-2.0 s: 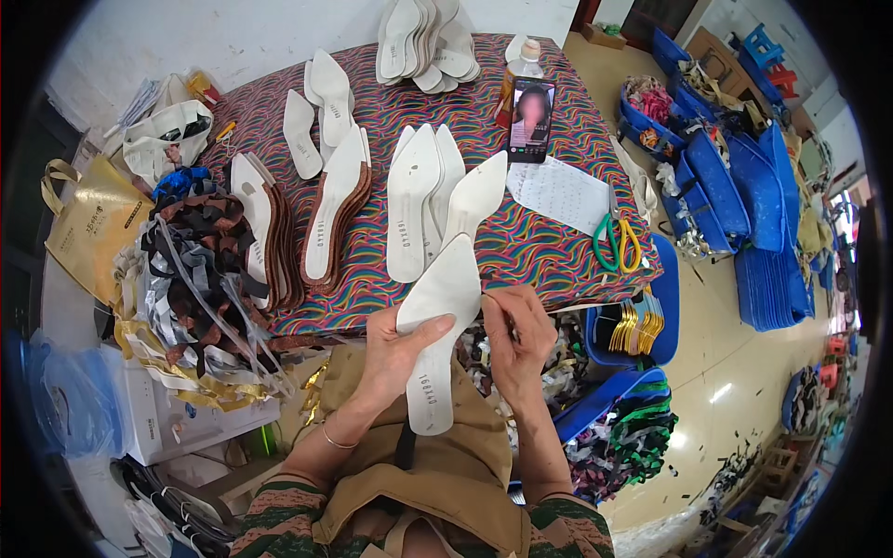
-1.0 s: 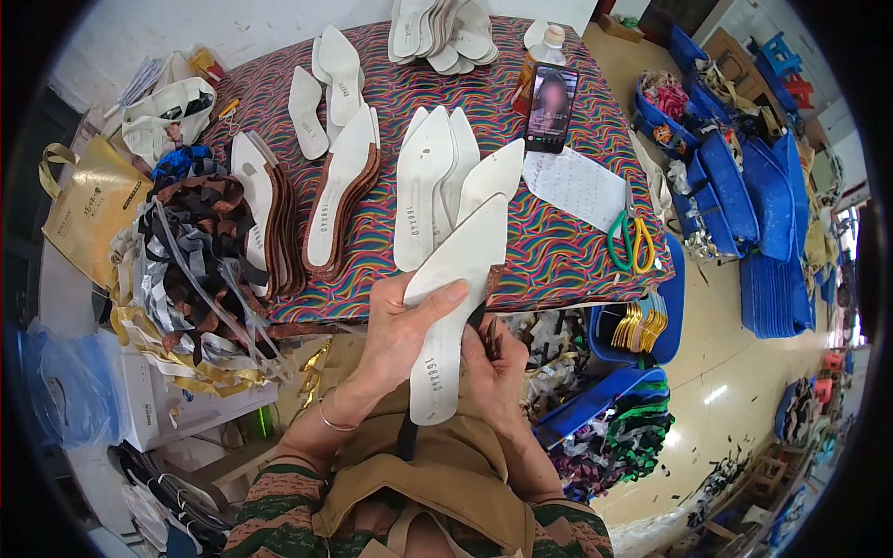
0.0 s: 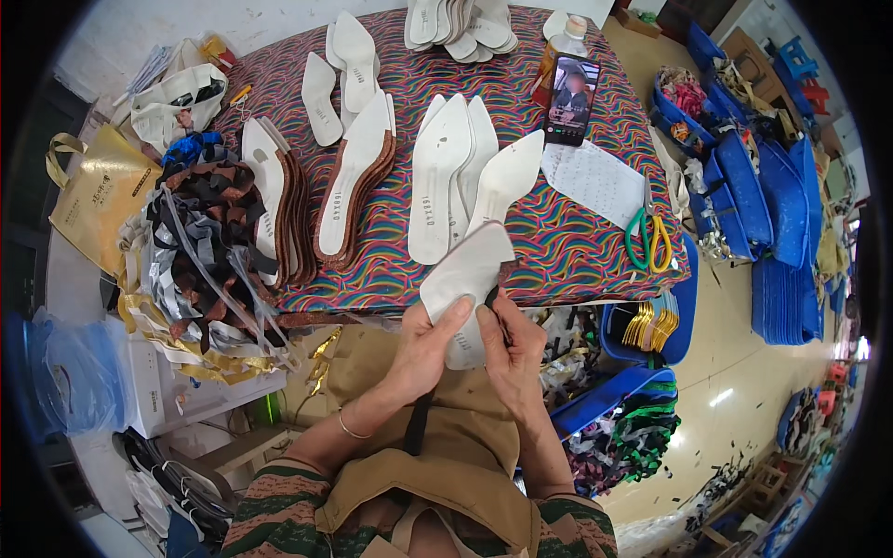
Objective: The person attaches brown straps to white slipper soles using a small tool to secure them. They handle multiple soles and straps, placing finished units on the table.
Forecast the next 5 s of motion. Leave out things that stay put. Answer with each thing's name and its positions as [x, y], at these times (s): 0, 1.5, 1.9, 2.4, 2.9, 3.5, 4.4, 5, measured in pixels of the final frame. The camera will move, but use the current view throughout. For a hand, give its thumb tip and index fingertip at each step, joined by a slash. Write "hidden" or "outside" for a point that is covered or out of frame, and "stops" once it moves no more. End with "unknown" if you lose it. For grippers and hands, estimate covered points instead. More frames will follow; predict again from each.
white pointed insole: [466, 293] [472, 275] [427, 246] [410, 252] [442, 271] [383, 293] [475, 359] [486, 344]
long brown and black strap: [495, 296] [505, 339] [480, 338] [496, 344] [545, 336] [510, 355] [525, 358] [525, 363]
left hand: [463, 302]/[477, 292] [491, 303]/[493, 293] [440, 241]/[460, 224] [475, 309]/[492, 297] [486, 415]/[495, 364] [440, 340]/[466, 316] [509, 308]/[527, 295] [490, 282]/[515, 271]
right hand: [490, 322]/[487, 306] [487, 340]/[496, 312] [493, 382]/[496, 366] [493, 362]/[502, 356] [546, 355]/[545, 347] [524, 367]/[503, 341] [504, 355]/[508, 349] [496, 354]/[499, 351]

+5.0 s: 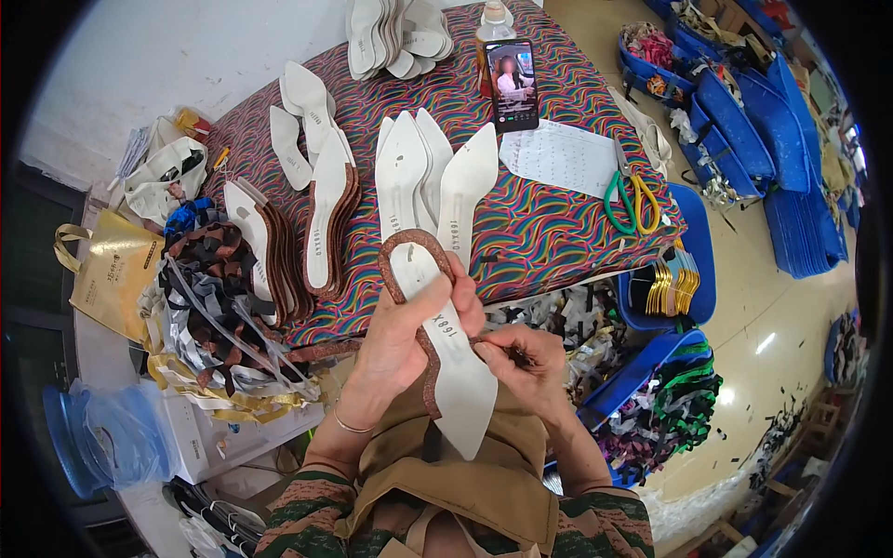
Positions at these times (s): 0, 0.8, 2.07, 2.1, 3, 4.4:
white pointed insole: [442, 342] [413, 304] [381, 290] [379, 291] [386, 311] [407, 305]
long brown and black strap: [516, 354] [498, 339] [536, 159] stops
small metal thread snips: hidden hidden hidden hidden [447, 294] [490, 327]
left hand: [433, 282]/[459, 267] [427, 272]/[457, 272] [331, 246]/[349, 248] [332, 246]/[349, 248] [341, 263]/[362, 263] [450, 297]/[461, 274]
right hand: [480, 350]/[482, 347] [492, 349]/[488, 341] [497, 254]/[484, 254] [473, 286]/[460, 284] [453, 301]/[447, 305] [451, 322]/[471, 342]

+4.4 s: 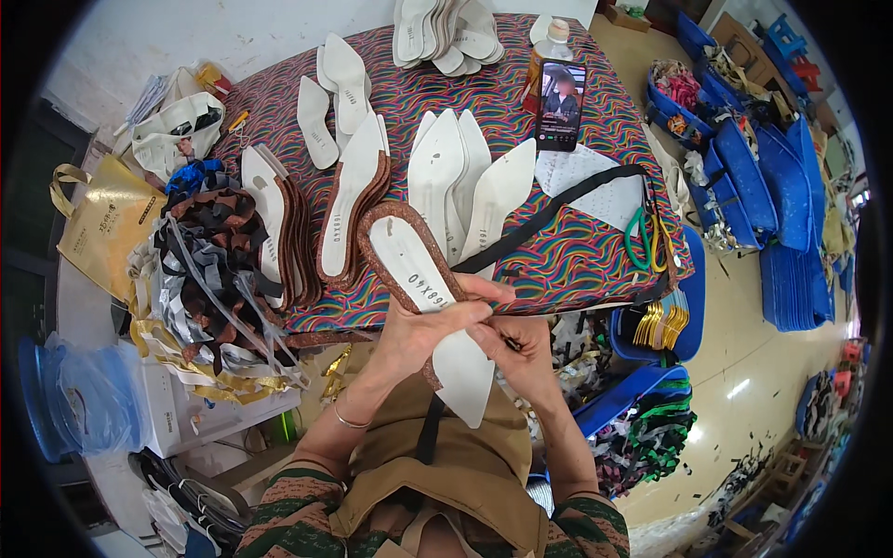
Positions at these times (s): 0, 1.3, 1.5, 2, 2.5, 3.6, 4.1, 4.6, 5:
white pointed insole: [434, 310] [467, 365] [455, 360] [467, 360] [463, 349] [344, 234] [349, 186] [348, 193] [348, 193]
long brown and black strap: [586, 186] [586, 186] [586, 186] [586, 186] [586, 186] [586, 186] [552, 202] [571, 255] [506, 364]
small metal thread snips: [511, 342] [541, 300] [542, 296] [544, 285] [547, 274] [447, 312] [477, 278] [524, 353] [530, 397]
left hand: [484, 309]/[498, 288] [497, 374]/[498, 360] [492, 362]/[489, 348] [483, 341]/[499, 377] [466, 308]/[509, 330] [340, 250]/[348, 239] [339, 225]/[338, 203] [483, 310]/[500, 284] [495, 317]/[479, 259]
right hand: [473, 332]/[489, 354] [501, 295]/[497, 304] [489, 327]/[487, 338] [523, 269]/[499, 261] [505, 274]/[508, 283] [423, 321]/[415, 344] [489, 283]/[479, 258] [508, 340]/[513, 324] [504, 402]/[503, 383]

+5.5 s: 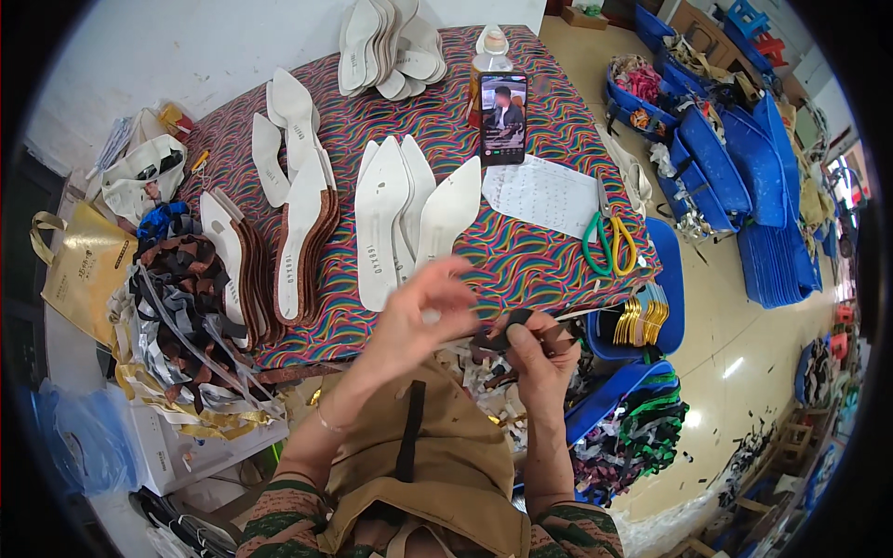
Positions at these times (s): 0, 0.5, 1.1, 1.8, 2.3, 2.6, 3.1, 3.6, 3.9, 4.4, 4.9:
white pointed insole: [442, 227] [442, 244] [432, 346] [427, 364] [429, 369] [429, 351] [429, 351] [434, 342] [428, 326] [420, 323] [438, 338]
long brown and black strap: [519, 328] [520, 327] [504, 333] [495, 369] [477, 368] [467, 352] [453, 357] [450, 346] [445, 334] [449, 375] [463, 371]
small metal thread snips: [561, 332] [550, 338] [529, 347] [513, 363] [525, 334] hidden hidden hidden hidden hidden hidden
left hand: [472, 330]/[463, 266] [441, 228]/[429, 200] [447, 330]/[447, 315] [441, 353]/[446, 335] [449, 358]/[454, 341] [444, 335]/[449, 318] [441, 334]/[450, 317] [445, 324]/[451, 299] [430, 340]/[444, 331] [426, 337]/[447, 344] [458, 374]/[466, 347]
right hand: [513, 330]/[511, 326] [523, 334]/[511, 330] [498, 331]/[498, 317] [480, 342]/[477, 330] [478, 341]/[482, 349] [469, 339]/[475, 318] [451, 371]/[446, 372] [449, 362]/[451, 375] [451, 342]/[450, 353] [464, 371]/[460, 367] [468, 338]/[474, 351]

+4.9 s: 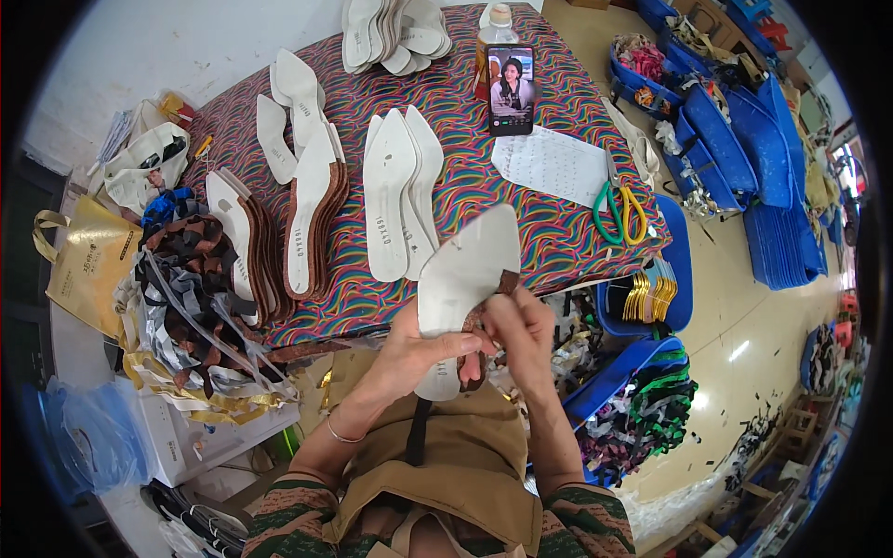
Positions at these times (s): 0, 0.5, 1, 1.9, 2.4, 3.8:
white pointed insole: [453, 304] [427, 279] [354, 260] [370, 335] [307, 305] [414, 359]
long brown and black strap: [486, 328] [486, 329] [457, 344] [473, 347] [476, 326] [488, 365]
left hand: [475, 339]/[482, 313] [452, 303]/[454, 291] [359, 243]/[387, 255] [449, 368]/[447, 326] [382, 322]/[372, 307] [418, 306]/[446, 297]
right hand: [484, 303]/[490, 316] [457, 335]/[461, 311] [465, 380]/[464, 350] [484, 357]/[474, 336] [561, 360]/[558, 351] [456, 369]/[452, 362]

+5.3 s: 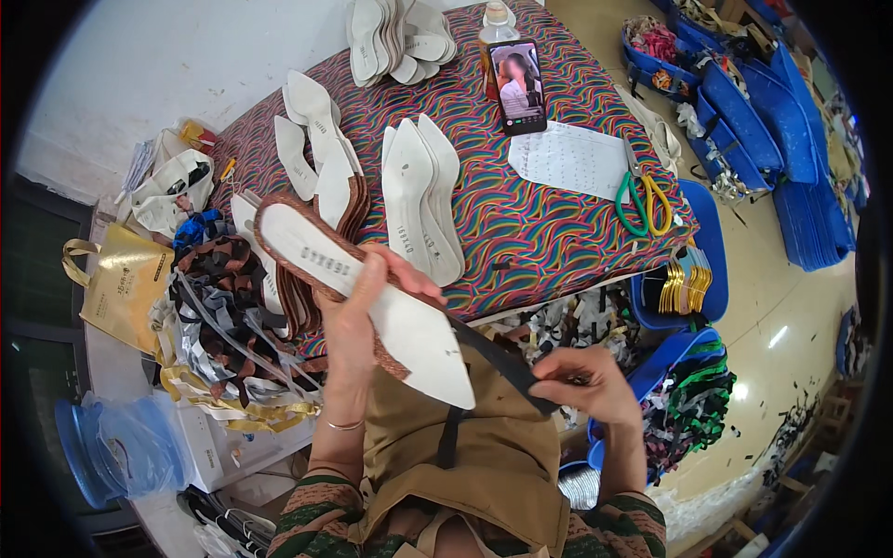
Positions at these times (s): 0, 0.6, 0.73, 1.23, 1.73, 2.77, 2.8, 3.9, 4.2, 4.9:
white pointed insole: [374, 300] [340, 301] [357, 301] [369, 289] [382, 301] [386, 316] [389, 316] [459, 363] [473, 378] [455, 355]
long brown and black strap: [509, 365] [582, 262] [581, 206] [552, 194] stops
small metal thread snips: hidden [728, 224] [700, 137] [445, 291] [425, 285] hidden hidden hidden hidden [510, 324]
left hand: [375, 254]/[399, 264] [318, 257]/[331, 260] [336, 256]/[347, 260] [351, 248]/[360, 248] [354, 256]/[366, 261] [411, 291]/[426, 280] [414, 294]/[431, 282] [493, 369]/[500, 355] [499, 380]/[514, 370] [439, 290]/[470, 307]
right hand: [535, 385]/[531, 373] [699, 255]/[698, 238] [677, 166]/[676, 152] [455, 284]/[437, 289] [436, 290]/[426, 288] [463, 327]/[472, 326] [461, 327]/[472, 326] [484, 313]/[497, 325] [483, 298]/[506, 302] [472, 328]/[491, 306]

